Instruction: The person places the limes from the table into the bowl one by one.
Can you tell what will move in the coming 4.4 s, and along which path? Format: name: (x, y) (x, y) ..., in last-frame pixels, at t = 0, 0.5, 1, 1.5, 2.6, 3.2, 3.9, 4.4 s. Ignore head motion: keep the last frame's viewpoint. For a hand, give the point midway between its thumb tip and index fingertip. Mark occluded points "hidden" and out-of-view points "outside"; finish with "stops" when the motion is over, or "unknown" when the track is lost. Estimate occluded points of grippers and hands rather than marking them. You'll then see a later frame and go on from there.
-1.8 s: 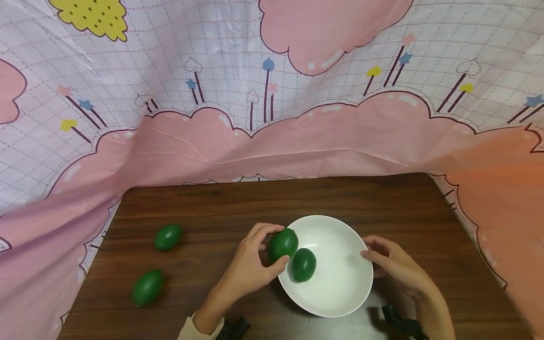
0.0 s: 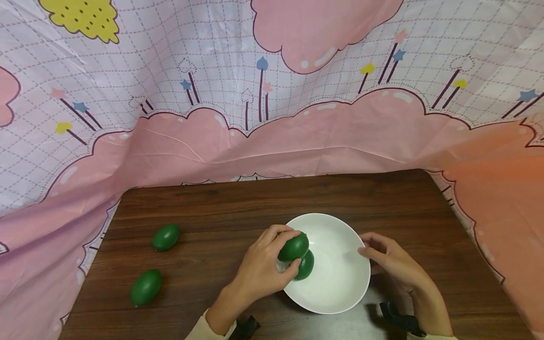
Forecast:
green lime: (293, 246) (294, 247) (299, 250) (304, 251) (320, 249) stops
left hand: (303, 246) (304, 246) (309, 249) (313, 249) (300, 241) (276, 231) (262, 225) (256, 223)

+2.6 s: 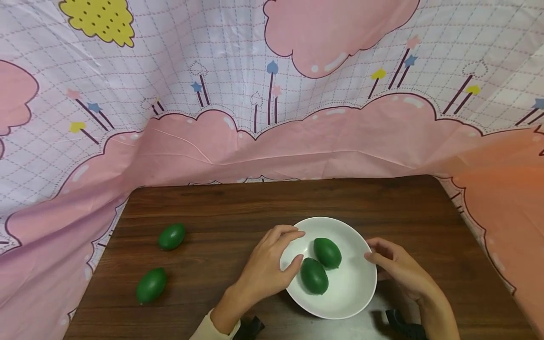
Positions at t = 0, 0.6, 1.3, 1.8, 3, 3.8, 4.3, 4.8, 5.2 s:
left hand: (306, 244) (282, 233) (269, 227) (262, 225) (249, 225) (238, 223) (231, 224) (221, 224) (215, 223)

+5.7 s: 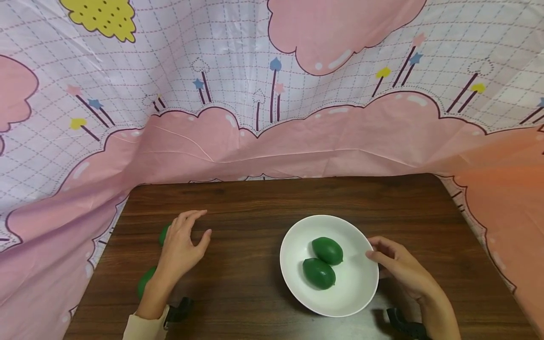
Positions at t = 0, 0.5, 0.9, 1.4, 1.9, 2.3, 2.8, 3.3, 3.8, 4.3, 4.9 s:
left hand: (213, 221) (207, 222) (198, 220) (191, 221) (188, 224) stops

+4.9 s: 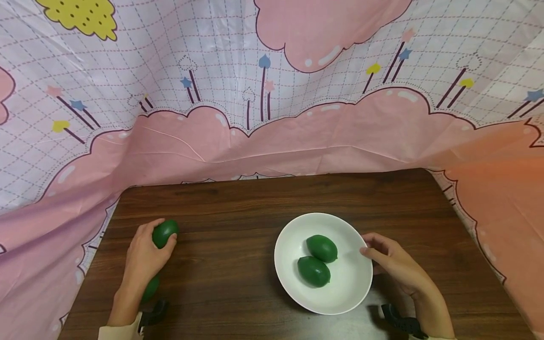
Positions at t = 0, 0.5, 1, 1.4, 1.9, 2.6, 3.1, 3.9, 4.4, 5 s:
green lime: (164, 233) (169, 232) (174, 232) (178, 234) (183, 235) (189, 237) (192, 236) (198, 236) (200, 237) (208, 238)
left hand: (176, 226) (180, 225) (185, 224) (189, 226) (194, 228) (200, 228) (202, 228) (208, 229) (210, 229) (217, 231)

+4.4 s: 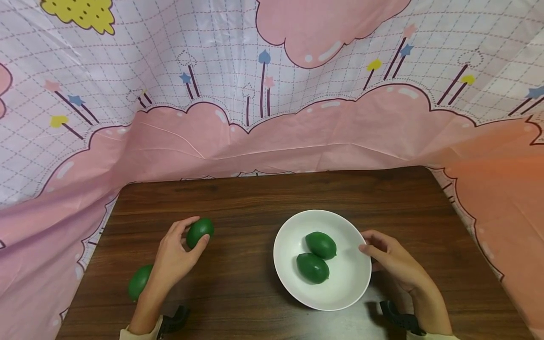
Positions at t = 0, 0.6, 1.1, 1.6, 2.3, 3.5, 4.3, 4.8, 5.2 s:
green lime: (200, 233) (207, 235) (211, 235) (215, 238) (220, 238) (232, 239) (240, 241) (247, 241) (249, 241)
left hand: (210, 226) (217, 228) (219, 228) (223, 231) (229, 230) (239, 233) (246, 234) (254, 236) (256, 233)

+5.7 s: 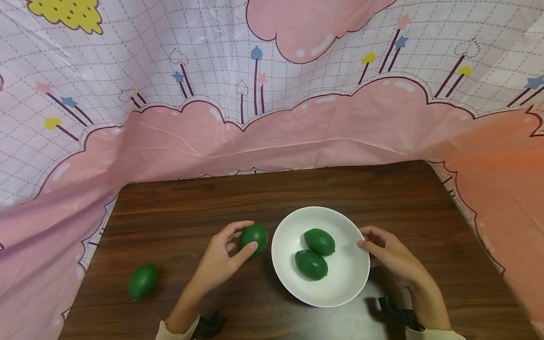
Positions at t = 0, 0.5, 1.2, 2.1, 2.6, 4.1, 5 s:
green lime: (253, 240) (260, 240) (270, 241) (275, 242) (279, 242) (298, 246) (298, 246)
left hand: (260, 232) (267, 233) (276, 234) (282, 235) (285, 236) (290, 239) (277, 237)

